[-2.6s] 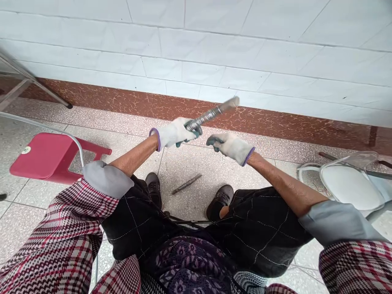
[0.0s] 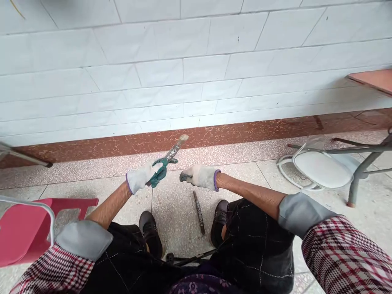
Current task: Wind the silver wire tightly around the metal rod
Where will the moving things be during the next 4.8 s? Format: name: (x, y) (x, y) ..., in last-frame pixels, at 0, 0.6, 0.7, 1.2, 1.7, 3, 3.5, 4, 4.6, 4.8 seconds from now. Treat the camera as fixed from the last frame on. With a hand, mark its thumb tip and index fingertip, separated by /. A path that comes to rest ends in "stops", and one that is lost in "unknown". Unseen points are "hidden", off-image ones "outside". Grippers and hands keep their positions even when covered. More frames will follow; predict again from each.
long metal rod wrapped in silver wire: (172, 152) (173, 165) (180, 170) (173, 169) (170, 151) (180, 166) (172, 152) (185, 152) (186, 161) (183, 156)
left hand: (171, 166)/(176, 166) (172, 178)/(171, 173) (174, 184)/(172, 178) (164, 174)/(164, 173) (168, 164)/(167, 162) (164, 169)/(166, 169) (163, 161)/(164, 159) (176, 165)/(177, 161) (174, 169)/(177, 164) (172, 165)/(174, 161)
right hand: (186, 181)/(183, 182) (188, 176)/(185, 178) (189, 164)/(187, 167) (184, 176)/(182, 179) (187, 181)/(183, 183) (188, 163)/(184, 165) (187, 178)/(184, 181) (195, 163)/(191, 164) (196, 155)/(193, 157) (192, 166)/(189, 169)

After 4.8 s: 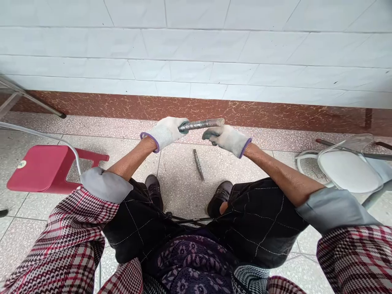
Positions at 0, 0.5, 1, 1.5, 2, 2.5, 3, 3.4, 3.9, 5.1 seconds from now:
long metal rod wrapped in silver wire: (198, 125) (196, 136) (190, 129) (187, 120) (196, 117) (194, 123) (193, 126) (192, 129) (192, 120) (202, 114)
left hand: (185, 132)/(186, 129) (178, 135)/(183, 134) (172, 130)/(176, 129) (173, 127)/(176, 126) (185, 129)/(187, 125) (184, 131)/(187, 128) unknown
right hand: (206, 138)/(202, 140) (212, 125)/(205, 128) (206, 133)/(200, 136) (198, 148)/(194, 151) (207, 132)/(201, 133) (209, 120)/(202, 123) (208, 124)/(203, 126) (202, 127)/(201, 131) (195, 143)/(191, 146) (201, 120)/(203, 123)

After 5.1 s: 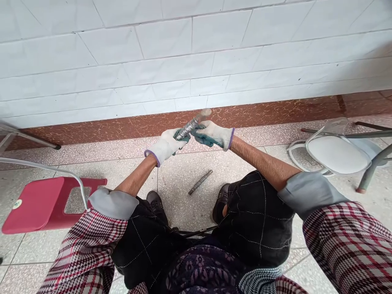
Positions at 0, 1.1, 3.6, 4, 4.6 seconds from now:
long metal rod wrapped in silver wire: (189, 127) (183, 124) hidden (186, 142) (185, 130)

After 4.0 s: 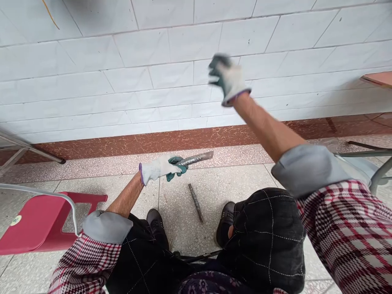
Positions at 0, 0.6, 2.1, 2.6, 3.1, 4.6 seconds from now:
long metal rod wrapped in silver wire: (190, 160) (190, 149) (193, 151) (197, 166) (197, 153) (199, 156)
left hand: (184, 173)/(184, 171) (188, 162)/(186, 163) (181, 166)/(181, 162) (180, 167)/(181, 167) (188, 168)/(189, 167) (184, 160)/(185, 160)
right hand: (215, 54)/(202, 54) (190, 164)/(183, 159) (197, 171)/(194, 173) (202, 156)/(197, 158) (197, 161)/(194, 163) (201, 162)/(197, 164)

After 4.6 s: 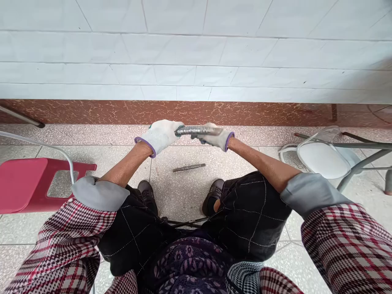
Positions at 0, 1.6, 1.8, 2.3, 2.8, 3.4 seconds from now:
long metal rod wrapped in silver wire: (195, 131) (192, 125) (190, 127) (191, 133) (176, 122) (186, 111)
left hand: (178, 134)/(179, 133) (180, 137)/(181, 136) (177, 136)/(177, 137) (182, 138)/(185, 131) (194, 138)/(199, 123) (186, 133)/(195, 131)
right hand: (196, 137)/(191, 139) (202, 132)/(196, 132) (204, 116)/(198, 119) (197, 141)/(198, 137) (192, 138)/(194, 140) (199, 126)/(200, 121)

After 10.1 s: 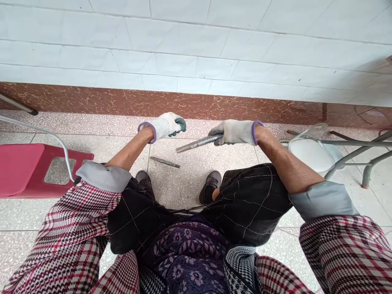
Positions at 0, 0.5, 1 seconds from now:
long metal rod wrapped in silver wire: hidden (201, 122) (194, 105)
left hand: (180, 132)/(186, 132) (186, 134)/(191, 132) (192, 135)/(197, 133)

